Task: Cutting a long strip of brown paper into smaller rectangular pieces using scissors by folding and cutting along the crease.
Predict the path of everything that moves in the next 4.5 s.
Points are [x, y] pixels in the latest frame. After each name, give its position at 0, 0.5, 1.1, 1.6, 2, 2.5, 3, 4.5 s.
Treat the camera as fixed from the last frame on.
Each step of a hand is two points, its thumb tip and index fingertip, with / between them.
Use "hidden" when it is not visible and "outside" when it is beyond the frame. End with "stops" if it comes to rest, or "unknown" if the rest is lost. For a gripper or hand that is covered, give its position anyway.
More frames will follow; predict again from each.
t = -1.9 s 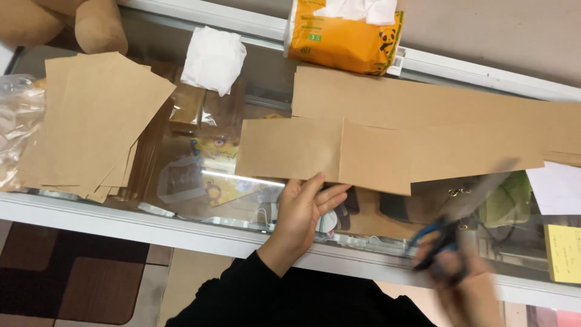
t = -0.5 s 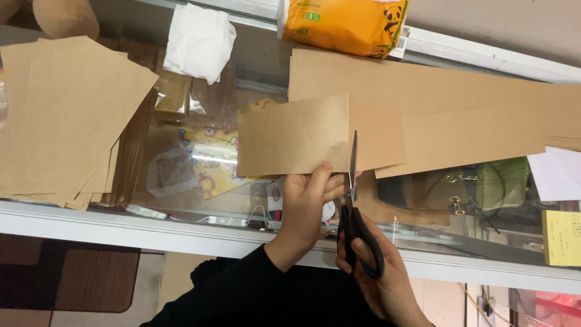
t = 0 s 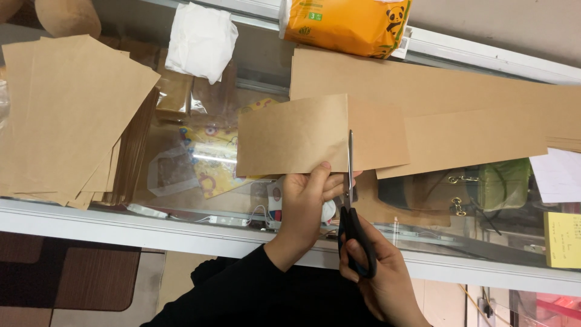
black and blue scissors: [351, 211] [352, 210] [357, 200] [361, 193] [360, 190] [470, 179] [486, 176] [505, 186]
rectangular brown paper piece: [293, 136] [295, 137] [297, 141] [298, 142] [301, 147] [339, 136] [377, 137] [262, 100]
left hand: [329, 163]/[342, 182] [329, 163]/[349, 181] [334, 171]/[349, 168] [332, 174]/[344, 169] [332, 177]/[343, 171] [314, 157]/[318, 160] [339, 117]/[338, 121] [184, 130]/[195, 103]
right hand: [349, 242]/[344, 212] [352, 242]/[343, 213] [355, 231]/[342, 208] [361, 223]/[348, 210] [356, 221]/[343, 198] [444, 203]/[475, 183] [470, 204]/[475, 190] [392, 172]/[406, 145]

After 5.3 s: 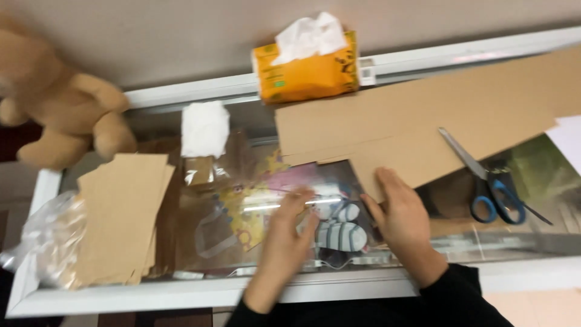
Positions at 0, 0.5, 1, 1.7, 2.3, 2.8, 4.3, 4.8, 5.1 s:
long brown paper strip: [449, 141] [421, 175] [353, 198] [322, 190] [314, 214] [329, 220] [359, 228] [358, 238] [364, 248]
left hand: [316, 214]/[318, 196] [336, 196]/[310, 175] [267, 216]/[260, 203] [255, 199]/[255, 182] [336, 193]/[344, 189] [340, 203]/[338, 187] [336, 205]/[335, 194] [336, 211]/[336, 202] [348, 219]/[351, 210]
right hand: [364, 198]/[378, 173] [335, 227]/[332, 214] [399, 202]/[397, 181] [371, 207]/[376, 184] [359, 221]/[366, 201] [359, 221]/[356, 205] [385, 214]/[382, 200] [384, 215]/[380, 202] [373, 216]/[367, 204]

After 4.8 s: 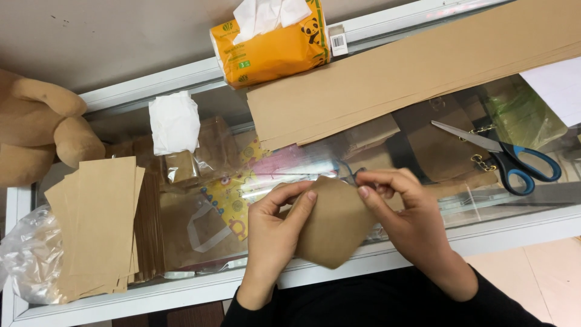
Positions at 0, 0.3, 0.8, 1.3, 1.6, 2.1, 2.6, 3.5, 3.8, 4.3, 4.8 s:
long brown paper strip: [334, 222] [338, 232] [339, 233] [327, 196] [333, 192] [334, 193] [334, 194] [328, 199] [330, 197] [326, 199] [311, 205]
left hand: [313, 194]/[314, 185] [326, 202]/[329, 192] [328, 202]/[328, 193] [295, 181]/[286, 175] [355, 197]/[347, 169] [297, 200]/[283, 170] [297, 197]/[273, 174] [295, 243]/[275, 189] [294, 249]/[276, 192] [287, 241]/[280, 227] [295, 262]/[282, 241]
right hand: [364, 192]/[358, 179] [351, 195]/[343, 184] [352, 199]/[345, 190] [370, 167]/[371, 165] [369, 164]/[370, 170] [373, 167]/[376, 174] [373, 167]/[376, 168] [370, 167]/[375, 166] [370, 167]/[375, 166] [372, 168]/[373, 169] [288, 241]/[281, 233]

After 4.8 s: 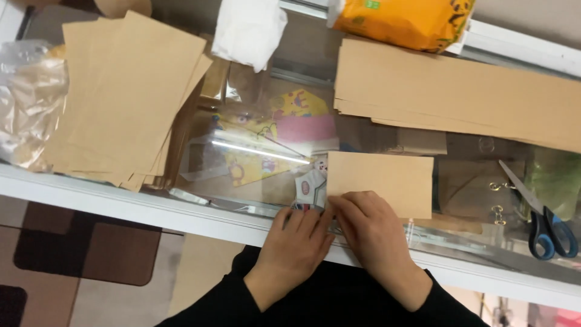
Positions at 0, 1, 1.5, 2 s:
long brown paper strip: [379, 185] [339, 189] [367, 174] [375, 197]
left hand: [334, 233]/[330, 208] [318, 226]/[319, 226] [318, 219]/[322, 218] [315, 233]/[311, 224]
right hand: [335, 210]/[331, 199] [342, 148]/[340, 145] [356, 202]/[350, 194] [338, 151]/[334, 150]

